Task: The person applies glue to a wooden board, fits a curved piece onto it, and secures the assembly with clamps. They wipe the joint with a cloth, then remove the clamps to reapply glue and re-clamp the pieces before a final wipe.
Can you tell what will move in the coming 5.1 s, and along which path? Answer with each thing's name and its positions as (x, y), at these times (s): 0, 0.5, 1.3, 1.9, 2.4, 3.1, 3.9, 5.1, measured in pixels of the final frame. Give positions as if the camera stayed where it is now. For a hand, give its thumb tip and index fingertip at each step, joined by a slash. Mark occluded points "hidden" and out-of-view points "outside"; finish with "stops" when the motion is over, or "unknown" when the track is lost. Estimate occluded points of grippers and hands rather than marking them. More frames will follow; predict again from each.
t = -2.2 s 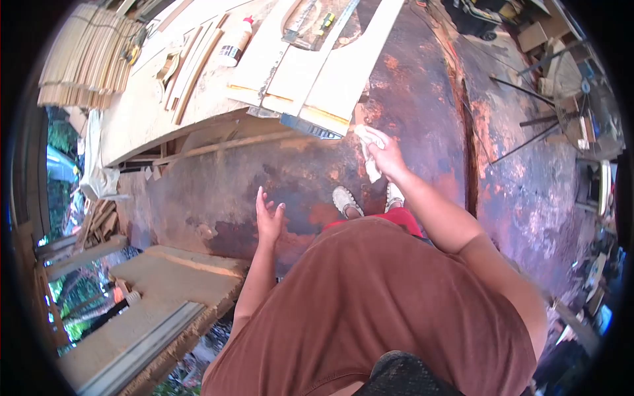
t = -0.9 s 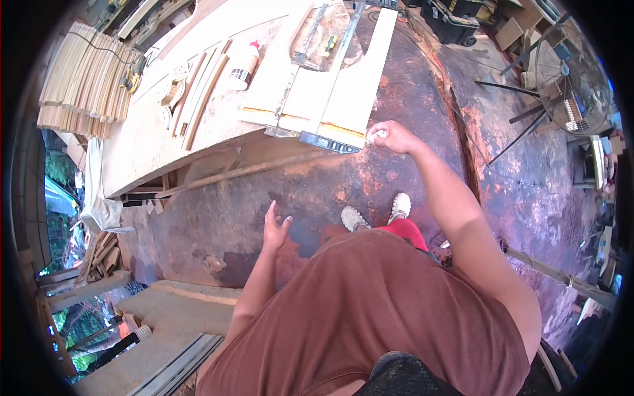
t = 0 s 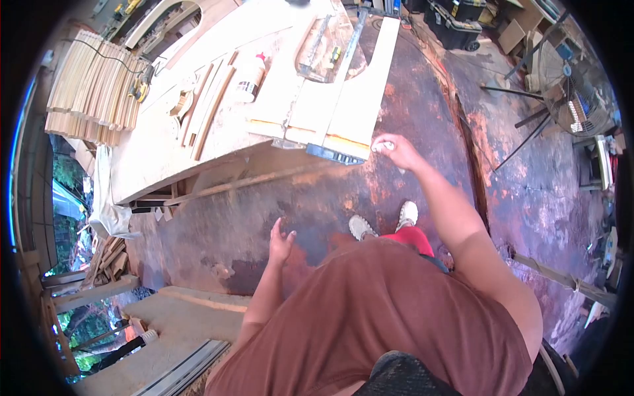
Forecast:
white wiping cloth: (383, 148) (381, 158) (437, 139) (478, 84) (467, 37) (401, 12) outside outside
clamped wooden panel with arched cutout: (319, 101) (319, 101) (319, 101) (319, 101) (317, 101) (334, 101) (320, 119) (311, 87)
left hand: (294, 231)/(278, 216) (296, 232)/(280, 218) (321, 176)/(310, 163) (412, 86)/(408, 73) (395, 22)/(393, 21) (390, 44)/(382, 41) (355, 142)/(339, 155) (321, 128)/(300, 138)
right hand: (379, 145)/(377, 142) (374, 155)/(373, 151) (430, 137)/(426, 123) (478, 62)/(468, 66) (468, 19)/(459, 31) (398, 17)/(405, 15) outside outside

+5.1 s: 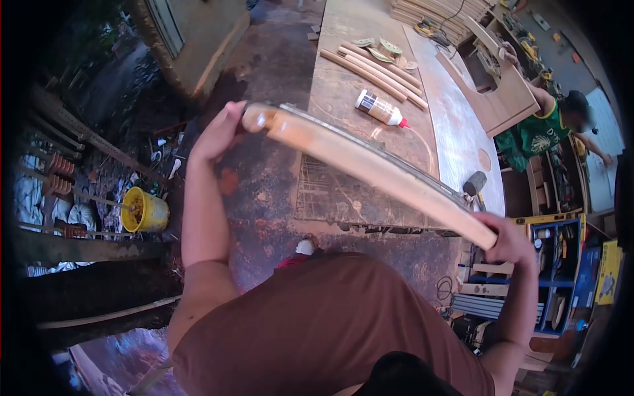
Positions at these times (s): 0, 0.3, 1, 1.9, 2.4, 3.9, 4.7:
white wiping cloth: (467, 204) (469, 205) (466, 201) (404, 22) (384, 7) (398, 45) (351, 11)
clamped wooden panel with arched cutout: (337, 148) (355, 111) (325, 84) (361, 102) (368, 103) stops
left hand: (229, 99)/(257, 105) (283, 58)/(289, 50) (301, 19)/(313, 22) (310, 22)/(318, 34) (312, 21)/(317, 35) (316, 19)/(316, 36) (310, 21)/(315, 35)
right hand: (485, 250)/(474, 215) (508, 192)/(502, 175) (474, 214)/(474, 212) (414, 29)/(417, 17) (380, 18)/(392, 19) (364, 15)/(377, 15) (358, 17)/(360, 13)

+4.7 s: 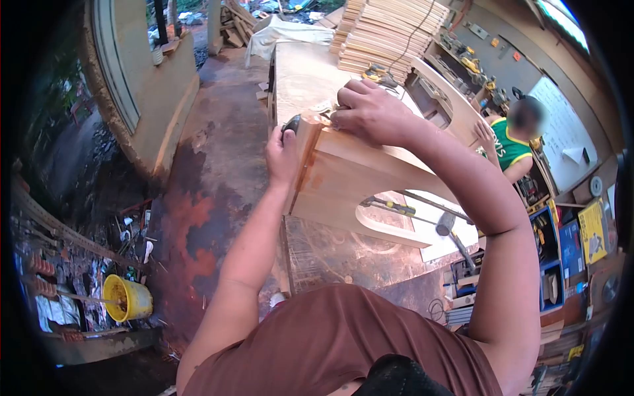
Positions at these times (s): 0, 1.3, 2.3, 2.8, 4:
white wiping cloth: (335, 115) (334, 124) (436, 253) hidden (447, 245)
clamped wooden panel with arched cutout: (342, 180) (337, 185) (339, 185) (331, 183) (333, 198)
left hand: (289, 124)/(292, 135) (291, 124)/(293, 135) (273, 128)/(280, 121) (272, 124)/(275, 119) (264, 172)/(260, 152)
right hand: (345, 125)/(345, 119) (342, 124)/(347, 116) (435, 244)/(435, 239) (445, 224)/(442, 208) (413, 254)/(418, 246)

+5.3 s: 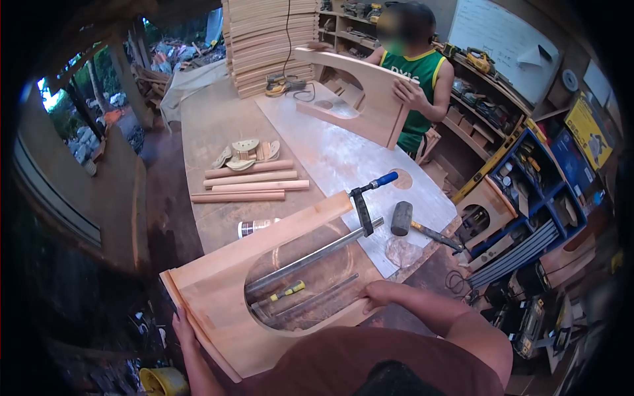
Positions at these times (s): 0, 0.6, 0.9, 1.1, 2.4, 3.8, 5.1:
white wiping cloth: (402, 252) hidden hidden hidden (349, 272) (289, 357) (192, 305)
clamped wooden panel with arched cutout: (226, 302) (241, 313) (244, 314) (240, 310) (240, 308) (239, 320) (218, 315)
white glue bottle with red cap: (258, 228) (251, 229) (250, 220) (250, 206) (274, 206) stops
left hand: (180, 303)/(186, 303) (187, 302)/(192, 303) (190, 302)/(194, 307) (189, 296)/(197, 298) (198, 297)/(210, 300) (209, 343)/(213, 339) (184, 337)/(182, 329)
right hand: (367, 311)/(364, 300) (262, 228)/(252, 214) (261, 222)/(243, 210) (261, 201)/(250, 186) (348, 252)/(343, 254) (284, 336)/(283, 336) (190, 293)/(196, 287)

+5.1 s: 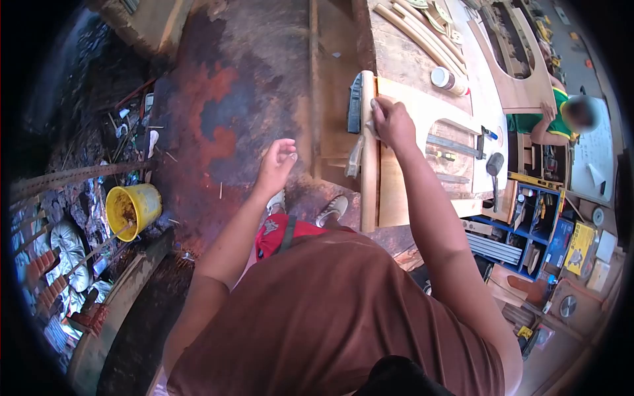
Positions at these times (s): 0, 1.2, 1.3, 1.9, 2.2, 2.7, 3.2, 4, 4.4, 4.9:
white wiping cloth: (376, 121) (381, 142) (382, 178) (373, 117) (383, 192) (373, 107) (374, 92) (421, 258) (433, 262) (442, 246)
clamped wooden panel with arched cutout: (408, 139) (408, 139) (408, 139) (408, 139) (408, 139) (408, 139) (408, 139) (408, 139) (408, 139) (405, 166)
left hand: (294, 154)/(292, 141) (317, 160)/(317, 149) (317, 163)/(318, 151) (276, 177)/(276, 169) (288, 174)/(289, 165) (262, 195)/(261, 186) (269, 188)/(269, 179) (299, 174)/(300, 166) (349, 196)/(348, 197) (368, 191)/(366, 183)
right hand: (376, 104)/(379, 101) (380, 111)/(386, 113) (379, 140)/(385, 143) (382, 93)/(385, 94) (383, 159)/(386, 160) (383, 89)/(382, 84) (383, 73)/(382, 69) (421, 236)/(424, 235) (440, 247)/(443, 246) (445, 234)/(446, 228)

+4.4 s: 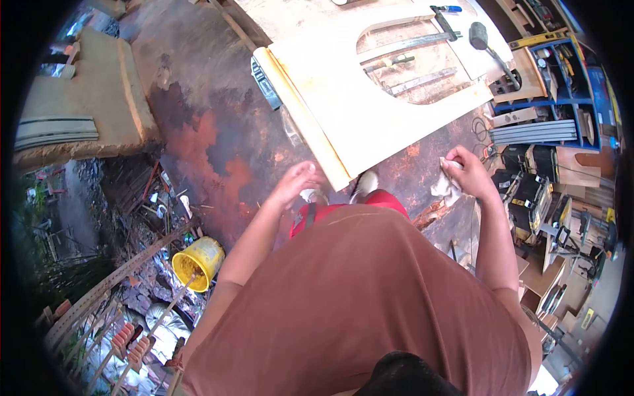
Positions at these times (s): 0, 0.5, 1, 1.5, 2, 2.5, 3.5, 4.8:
white wiping cloth: (447, 184) (456, 157) (368, 195) (362, 196) (358, 197) (369, 199) (470, 53) (469, 51)
clamped wooden panel with arched cutout: (337, 94) (353, 100) (348, 101) stops
left hand: (311, 164)/(318, 163) (315, 150)/(321, 141) (310, 149)/(315, 144) (290, 230)/(295, 236) (281, 224)/(287, 232) (287, 228)/(289, 236) (366, 181)/(368, 182) (612, 190)/(607, 194)
right hand: (445, 163)/(450, 160) (455, 142)/(453, 135) (370, 177)/(362, 176) (361, 174)/(360, 182) (356, 179)/(356, 171) (364, 179)/(360, 182) (491, 47)/(487, 49) (502, 184)/(501, 186)

